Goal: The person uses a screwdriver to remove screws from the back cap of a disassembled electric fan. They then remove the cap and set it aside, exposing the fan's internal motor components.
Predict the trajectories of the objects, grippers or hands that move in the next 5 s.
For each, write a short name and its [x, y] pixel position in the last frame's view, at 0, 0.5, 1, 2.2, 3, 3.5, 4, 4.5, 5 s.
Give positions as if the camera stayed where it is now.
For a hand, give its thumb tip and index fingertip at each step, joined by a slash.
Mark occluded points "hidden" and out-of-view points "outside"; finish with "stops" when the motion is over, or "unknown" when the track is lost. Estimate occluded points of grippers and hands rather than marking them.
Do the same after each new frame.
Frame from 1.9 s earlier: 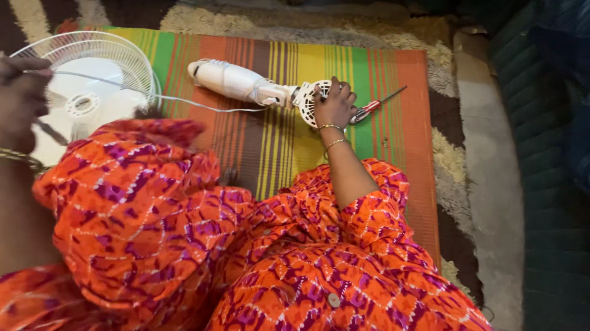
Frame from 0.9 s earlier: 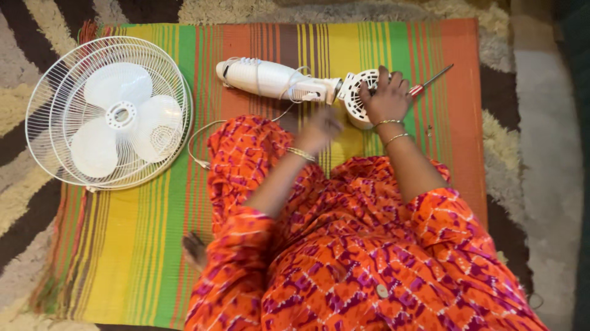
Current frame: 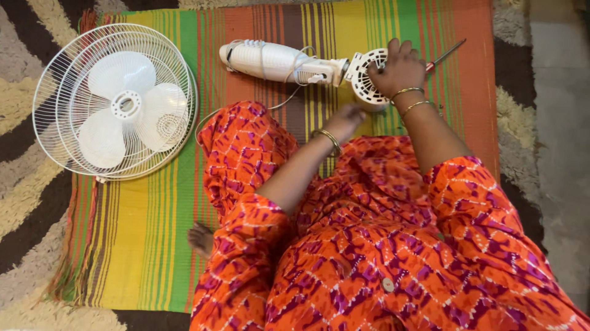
white fan body with motor housing: [310, 70] [303, 63] [293, 52] [307, 34] [312, 41] [312, 40] [310, 40] stops
small metal screw: [439, 97] [439, 97] [439, 97] [439, 97] [439, 97] [443, 95] [440, 85] [382, 50] [365, 61]
left hand: [364, 117]/[360, 113] [333, 80]/[344, 82] [335, 56]/[347, 58] [349, 57]/[348, 58] [350, 57]/[349, 60] [351, 55]/[343, 61] [351, 57]/[349, 62] stops
right hand: [373, 65]/[396, 50] [357, 70]/[381, 58] [339, 64]/[360, 35] [367, 57]/[366, 54] [459, 80]/[461, 77] [446, 89]/[447, 92] [444, 75]/[449, 74] [380, 44]/[381, 38] [365, 52]/[363, 49]

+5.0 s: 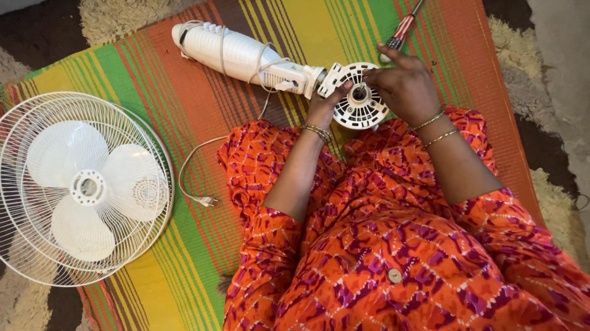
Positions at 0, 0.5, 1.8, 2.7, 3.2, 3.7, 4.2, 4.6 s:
left hand: [350, 85]/[344, 79] [350, 85]/[344, 80] [352, 84]/[343, 78] [350, 84]/[345, 78] [350, 84]/[342, 76] [350, 84]/[342, 76] [346, 83]/[336, 77] [343, 80]/[329, 77]
right hand: [372, 83]/[368, 81] [373, 87]/[371, 81] [375, 88]/[372, 83] [373, 83]/[371, 81] [370, 82]/[375, 76] [369, 82]/[382, 80] [388, 67]/[381, 48] [379, 57]/[373, 41]

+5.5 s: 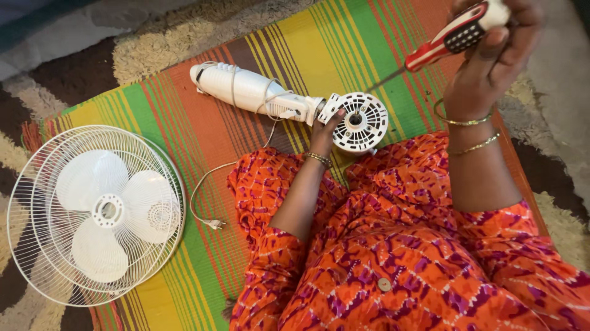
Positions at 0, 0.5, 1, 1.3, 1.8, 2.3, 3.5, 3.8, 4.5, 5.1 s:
screwdriver with stars-and-stripes handle: [426, 55] [410, 83] [408, 84] [406, 84] [394, 92] [379, 87] [381, 86] [381, 86] [393, 74] [388, 78]
left hand: [343, 111]/[335, 107] [349, 111]/[333, 116] [348, 113]/[287, 117] [351, 114]/[296, 99] [349, 115]/[305, 95] [351, 115]/[312, 95] [349, 114]/[315, 95] [347, 114]/[317, 94] [345, 113]/[320, 96] [345, 114]/[323, 98]
right hand: [495, 41]/outside [459, 64]/[463, 28] [465, 65]/[467, 28] [464, 65]/[466, 27] [426, 74]/[430, 40] [358, 71]/[385, 46] [357, 80]/[377, 44] [372, 68]/[387, 32] [387, 45]/[415, 1] [388, 57]/[407, 17]

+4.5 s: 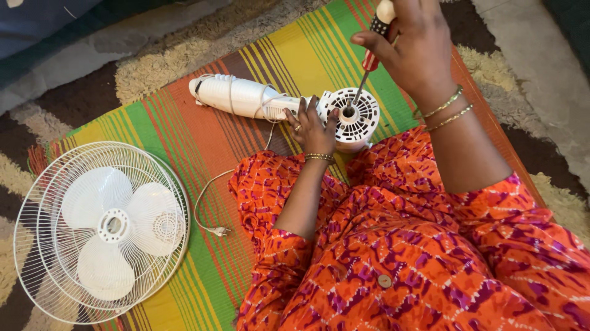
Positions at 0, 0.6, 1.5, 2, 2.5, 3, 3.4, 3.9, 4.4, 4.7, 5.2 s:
screwdriver with stars-and-stripes handle: [371, 60] [366, 63] [373, 61] [369, 59] [376, 66] [365, 58] [362, 54] [364, 64] [359, 69] [361, 80] [376, 57]
left hand: [337, 111]/[313, 97] [337, 111]/[316, 99] [337, 112]/[316, 100] [338, 112]/[317, 99] [338, 112]/[317, 98] [336, 112]/[315, 97] [336, 111]/[315, 96] [345, 101]/[330, 79] [358, 85]/[360, 81] [357, 96]/[367, 85] [375, 83]/[374, 73]
right hand: [364, 36]/outside [365, 46]/[378, 8] [374, 45]/[396, 6] [358, 31]/[372, 0] [359, 42]/[398, 1] [378, 24]/[363, 27] [358, 6]/[361, 11] [363, 7]/[375, 3] [359, 52]/[358, 23] [342, 67]/[344, 71] outside

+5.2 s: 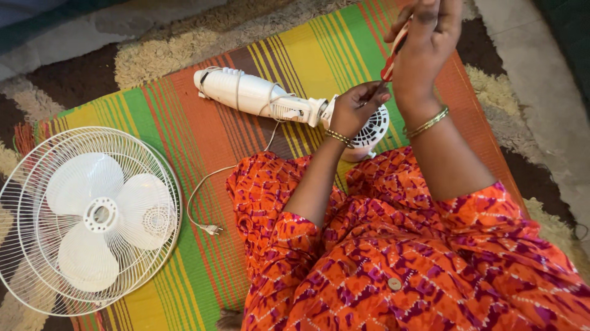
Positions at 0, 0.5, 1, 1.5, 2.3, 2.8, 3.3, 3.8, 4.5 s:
screwdriver with stars-and-stripes handle: [389, 70] [388, 75] [374, 72] [374, 74] [373, 77] [379, 66] [391, 88] [387, 75] [365, 74]
left hand: [385, 95]/[384, 86] [381, 99]/[384, 89] [371, 101]/[376, 94] [373, 100]/[380, 90] [376, 103]/[384, 95] [373, 96]/[377, 87] [380, 107]/[388, 101] [378, 101]/[385, 87] [379, 107]/[384, 91]
right hand: [427, 2]/[411, 9] [400, 36]/[391, 46] outside/[377, 21] [389, 49]/[366, 44] [383, 24]/[379, 39] [385, 13]/[400, 12] [434, 48]/[407, 65] [395, 12]/[404, 16] [349, 18]/[353, 32]

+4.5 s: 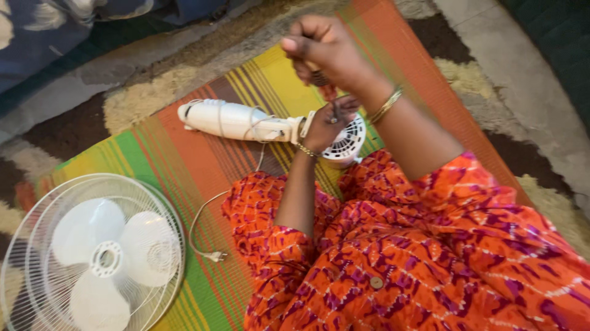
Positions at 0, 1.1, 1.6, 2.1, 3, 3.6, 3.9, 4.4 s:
left hand: [352, 117]/[355, 102] [336, 107]/[339, 104] [337, 111]/[340, 106] [332, 110]/[336, 105] [334, 108]/[337, 103] [336, 109]/[341, 105] stops
right hand: [292, 45]/[301, 56] [297, 37]/[297, 45] [314, 36]/[320, 49] [350, 36]/[324, 43] [350, 44]/[335, 48] [317, 44]/[321, 59] [342, 32]/[333, 41] [312, 47]/[322, 64]

